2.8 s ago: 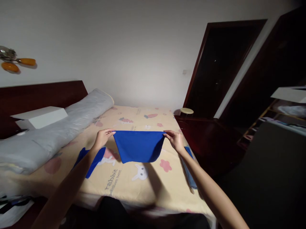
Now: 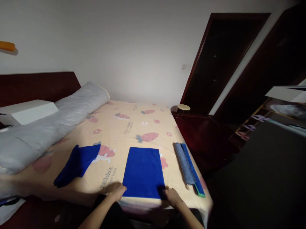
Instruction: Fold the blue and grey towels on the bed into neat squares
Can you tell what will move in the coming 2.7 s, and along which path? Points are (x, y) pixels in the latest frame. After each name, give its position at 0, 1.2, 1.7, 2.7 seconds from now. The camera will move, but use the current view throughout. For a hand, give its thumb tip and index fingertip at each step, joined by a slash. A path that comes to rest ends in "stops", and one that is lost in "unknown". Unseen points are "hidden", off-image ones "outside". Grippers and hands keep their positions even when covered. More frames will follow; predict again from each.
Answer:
left hand: (122, 198)/(124, 197) (137, 189)/(137, 178) stops
right hand: (168, 198)/(164, 196) (153, 194)/(156, 183) (144, 189)/(141, 178) (159, 195)/(157, 186)

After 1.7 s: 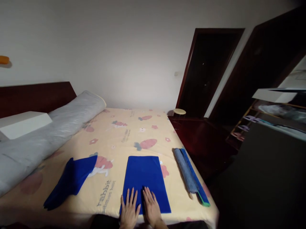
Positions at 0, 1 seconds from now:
right hand: (145, 202)/(142, 191) (162, 209)/(159, 198)

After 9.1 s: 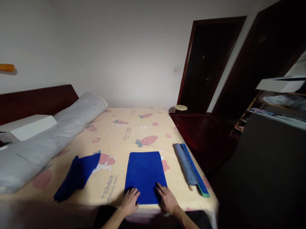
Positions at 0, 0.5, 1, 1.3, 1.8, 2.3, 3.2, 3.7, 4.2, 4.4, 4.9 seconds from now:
left hand: (136, 203)/(140, 193) (128, 206)/(135, 193) (122, 200)/(125, 198) (123, 196)/(123, 197) (123, 195)/(127, 193) (131, 194)/(128, 193) stops
right hand: (163, 202)/(156, 188) (166, 199)/(160, 196) (171, 197)/(169, 197) (170, 194)/(170, 196) (171, 195)/(168, 189) (170, 196)/(167, 190) (140, 199)/(138, 195) (161, 199)/(159, 197) stops

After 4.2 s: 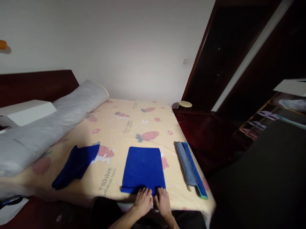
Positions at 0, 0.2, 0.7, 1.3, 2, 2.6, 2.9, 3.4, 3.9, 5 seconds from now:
right hand: (157, 194)/(155, 190) (157, 194)/(155, 190) (158, 195)/(156, 192) (165, 198)/(161, 190) (164, 191)/(162, 191) (161, 188)/(157, 185) (152, 188)/(151, 184) (155, 187)/(152, 182) (143, 191)/(139, 184) (144, 190)/(140, 181)

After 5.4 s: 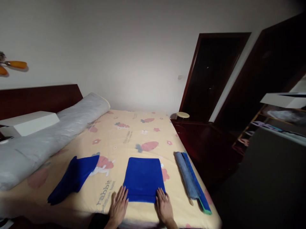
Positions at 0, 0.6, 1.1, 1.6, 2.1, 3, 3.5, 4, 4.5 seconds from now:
left hand: (125, 200)/(129, 189) (125, 196)/(129, 186) (133, 196)/(137, 187) (124, 202)/(130, 195) (122, 201)/(129, 194) (122, 207)/(127, 205) (120, 202)/(125, 196) (136, 201)/(141, 196) (134, 199)/(139, 192)
right hand: (156, 198)/(155, 190) (158, 195)/(156, 188) (152, 195)/(150, 187) (159, 207)/(154, 198) (164, 204)/(157, 198) (162, 208)/(159, 207) (162, 205)/(159, 199) (150, 204)/(144, 198) (150, 203)/(146, 193)

